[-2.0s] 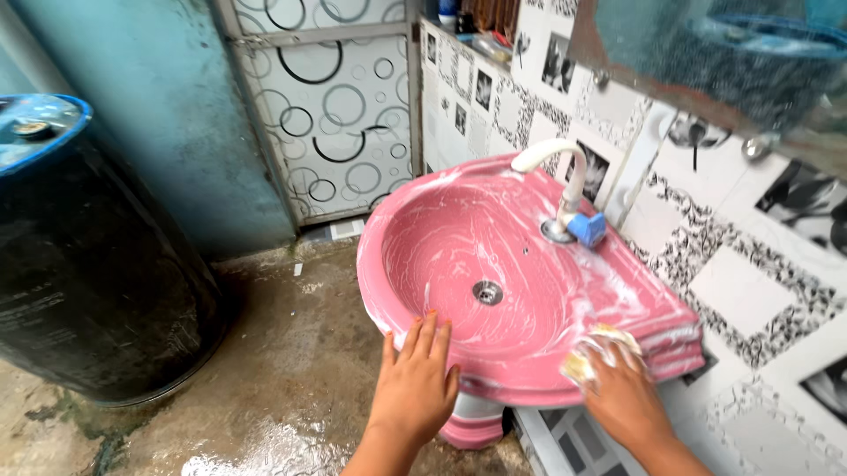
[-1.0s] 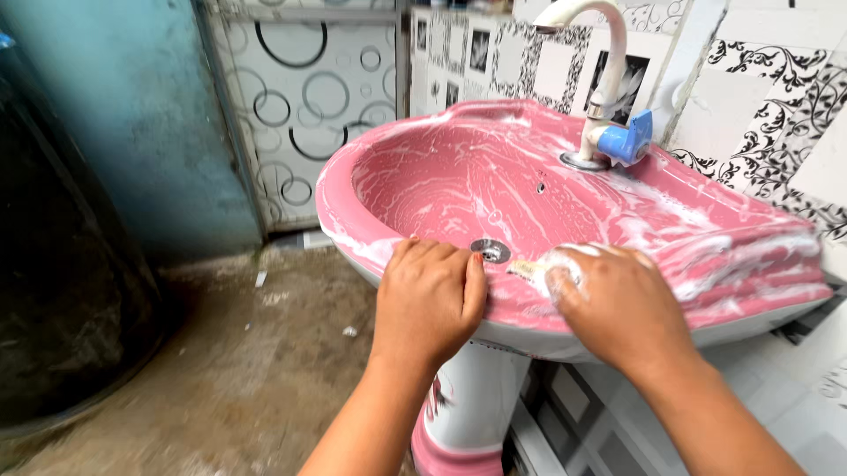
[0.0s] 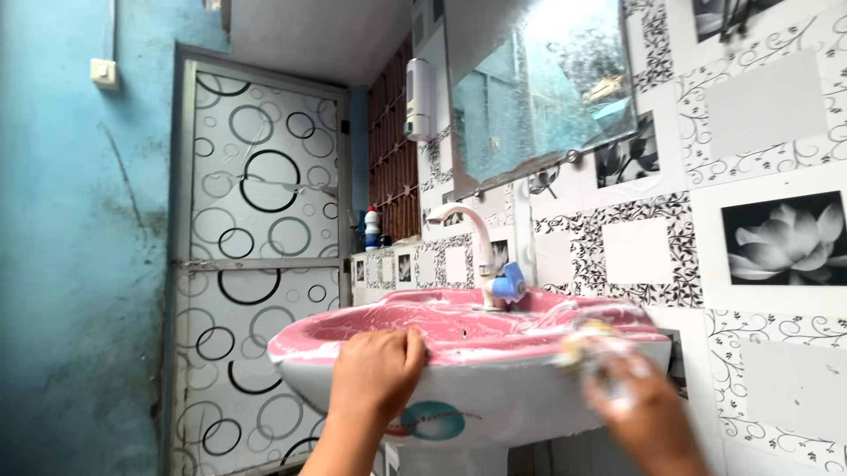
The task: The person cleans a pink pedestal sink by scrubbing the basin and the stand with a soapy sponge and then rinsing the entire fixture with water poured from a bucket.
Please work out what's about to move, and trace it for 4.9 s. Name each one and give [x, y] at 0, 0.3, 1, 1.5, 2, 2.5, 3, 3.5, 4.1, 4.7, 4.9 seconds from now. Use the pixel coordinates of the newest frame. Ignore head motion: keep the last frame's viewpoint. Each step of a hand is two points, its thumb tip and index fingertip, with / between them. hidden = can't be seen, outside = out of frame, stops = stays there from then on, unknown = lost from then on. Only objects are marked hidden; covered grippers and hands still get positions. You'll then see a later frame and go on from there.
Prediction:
soapy yellow sponge: [589, 345] [593, 332] [634, 330] [555, 400] [489, 356] [526, 361] [581, 371] [586, 390] [614, 356] [583, 319] [481, 328]
left hand: [415, 331]/[404, 360] [410, 324]/[397, 351] [404, 325]/[392, 350] [410, 323]/[399, 349] [414, 311]/[400, 336] [419, 313]/[407, 342] [416, 312]/[406, 346] [409, 318]/[401, 349] stops
right hand: [587, 375]/[591, 340] [583, 353]/[586, 313] [633, 349]/[639, 329] [521, 356]/[528, 331] [484, 366]/[493, 330] [501, 372]/[532, 331] [577, 342]/[599, 364] [622, 362]/[600, 363] [565, 340]/[585, 320] [552, 325]/[561, 299] [457, 370]/[456, 346]

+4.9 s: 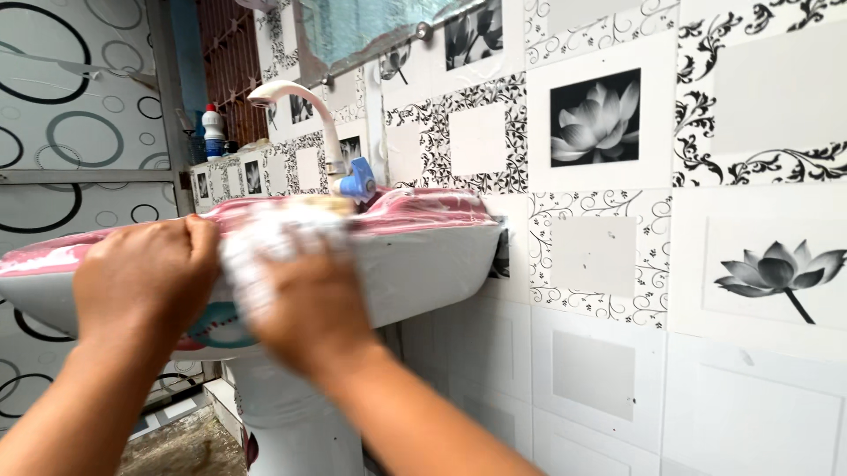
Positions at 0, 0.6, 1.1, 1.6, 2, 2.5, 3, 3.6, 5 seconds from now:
soapy yellow sponge: [291, 231] [332, 224] [262, 232] outside [80, 266] [194, 246] [177, 260] [127, 318] [328, 305]
left hand: [193, 223]/[184, 264] [186, 233]/[174, 259] [241, 256]/[246, 228] outside/[15, 223] [60, 239]/[84, 239] [231, 289]/[208, 238] [250, 323]/[195, 262] [184, 346]/[114, 306] [185, 312]/[152, 257]
right hand: [252, 285]/[260, 255] [282, 256]/[300, 224] [239, 291]/[247, 200] [295, 217]/[304, 221] [302, 219]/[312, 227] [276, 219]/[303, 227] [263, 229]/[286, 243] [248, 240]/[275, 252] [324, 344]/[304, 298]

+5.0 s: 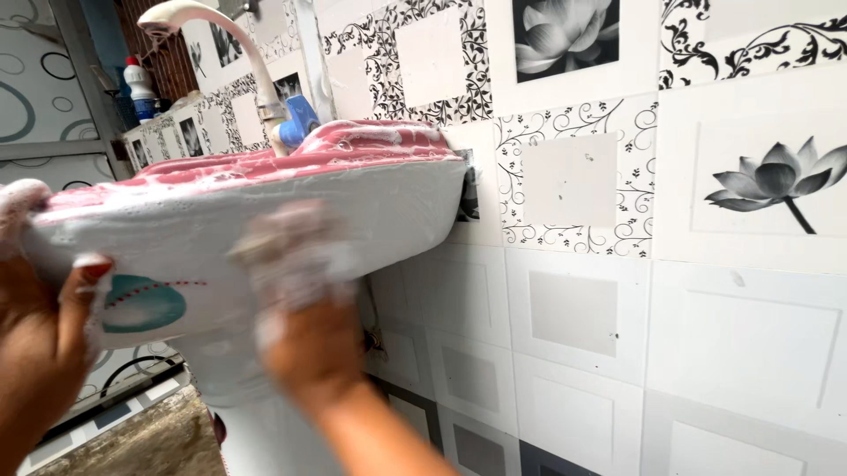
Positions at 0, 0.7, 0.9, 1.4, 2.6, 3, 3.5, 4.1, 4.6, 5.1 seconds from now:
soapy yellow sponge: [285, 247] [425, 227] [358, 235] [405, 277] [265, 264] [281, 269] [296, 299] [336, 304] [283, 296] [295, 309]
left hand: [111, 262]/[60, 200] [295, 258]/[280, 188] [297, 256]/[280, 189] [293, 267]/[273, 207] [171, 394]/[111, 339] [172, 403]/[107, 354] [171, 408]/[116, 358] [195, 396]/[141, 351] [243, 403]/[203, 362] [236, 409]/[186, 373]
right hand: [288, 291]/[250, 238] [398, 249]/[429, 203] [351, 273]/[376, 206] [424, 235]/[397, 224] [255, 312]/[266, 240] [241, 289]/[332, 247] [258, 312]/[340, 260] [338, 297]/[332, 296] [266, 328]/[293, 283] [263, 329]/[291, 282]

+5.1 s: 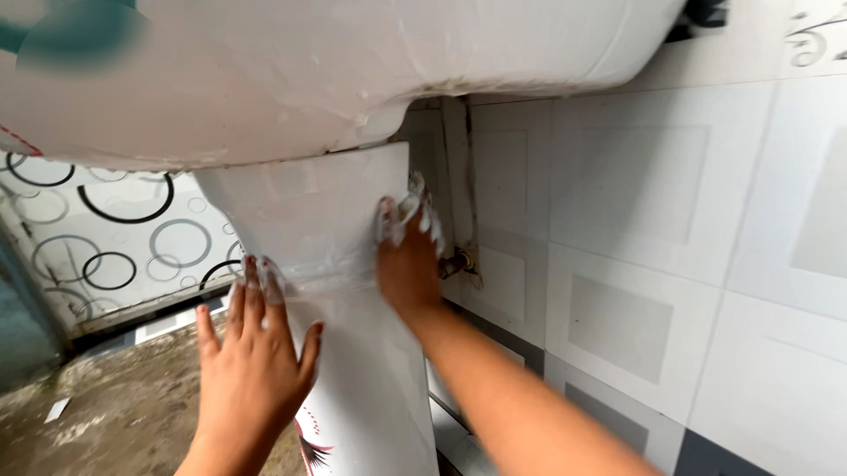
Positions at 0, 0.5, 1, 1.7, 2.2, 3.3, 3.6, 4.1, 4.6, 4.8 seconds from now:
soapy yellow sponge: [408, 212] [390, 203] [354, 227] [357, 149] [351, 312] [317, 338] [359, 460] [291, 300] [333, 429] [386, 269]
left hand: [318, 324]/[265, 263] [334, 289]/[259, 220] [310, 298]/[247, 217] [321, 327]/[230, 240] [243, 360]/[237, 283] [109, 452]/[89, 370] [105, 460]/[83, 370] [98, 460]/[94, 371] [100, 467]/[92, 388] [111, 475]/[108, 394]
right hand: [364, 230]/[408, 171] [348, 263]/[385, 191] [316, 272]/[328, 203] [312, 216]/[353, 150] [321, 358]/[310, 300] [314, 376]/[305, 349] [355, 474]/[330, 441] [299, 352]/[301, 338] [370, 449]/[308, 444] [401, 329]/[359, 280]

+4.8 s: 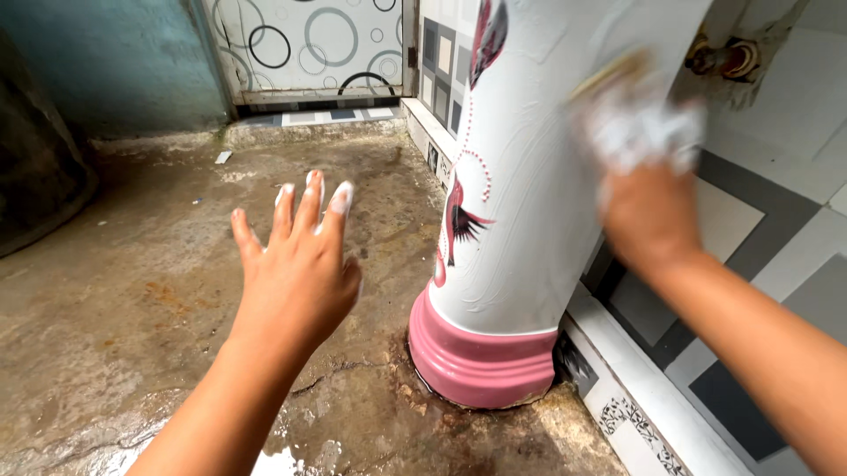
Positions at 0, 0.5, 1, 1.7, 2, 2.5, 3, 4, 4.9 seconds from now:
soapy yellow sponge: [625, 106] [544, 285] [515, 193] [536, 325] [441, 305] [554, 337] [460, 362] [472, 383] [405, 313]
left hand: [340, 262]/[336, 188] [344, 265]/[352, 186] [338, 261]/[340, 181] [328, 270]/[338, 194] [339, 281]/[350, 208] [356, 295]/[369, 225] [386, 313]/[391, 247] [287, 379]/[299, 299] [280, 366]/[299, 292]
right hand: [614, 180]/[589, 115] [532, 289]/[562, 267] [491, 208]/[526, 171] [561, 348]/[518, 327] [457, 337]/[435, 317] [548, 336]/[563, 312] [469, 382]/[446, 356] [470, 395]/[464, 384] [419, 357]/[403, 336]

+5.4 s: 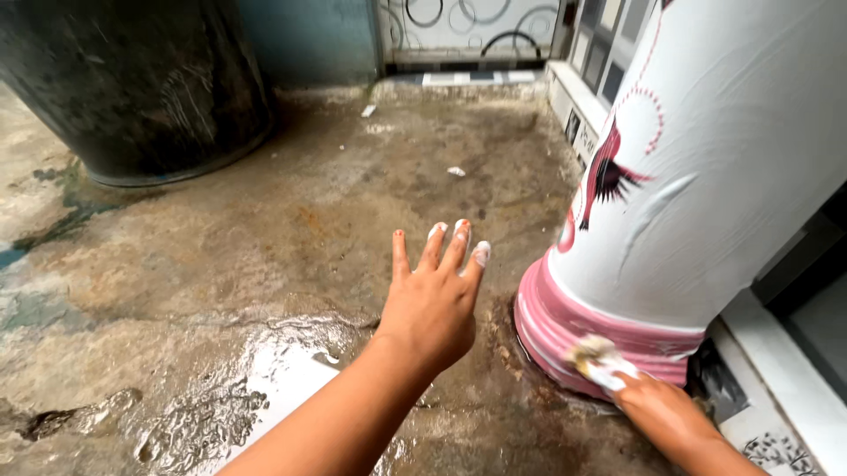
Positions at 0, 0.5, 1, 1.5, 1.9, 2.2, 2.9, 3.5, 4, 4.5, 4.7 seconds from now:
soapy yellow sponge: [596, 358] [650, 243] [650, 236] [613, 173] [651, 166] [675, 18] [569, 298] [568, 213] [559, 300] [554, 289] [603, 241]
left hand: [454, 301]/[476, 240] [467, 269]/[495, 203] [466, 246]/[504, 159] [439, 203]/[462, 119] [435, 187]/[455, 115] [423, 191]/[432, 113] [410, 184]/[422, 108] [408, 198]/[420, 130] [393, 207]/[413, 144] [396, 209]/[410, 151] [403, 208]/[418, 149]
right hand: [622, 401]/[614, 394] [693, 288]/[654, 256] [687, 271]/[658, 228] [647, 193]/[602, 168] [675, 183]/[629, 169] [686, 79]/[669, 57] [592, 334]/[586, 316] [579, 260]/[584, 257] [571, 344]/[563, 323] [565, 322]/[555, 304] [600, 286]/[599, 260]

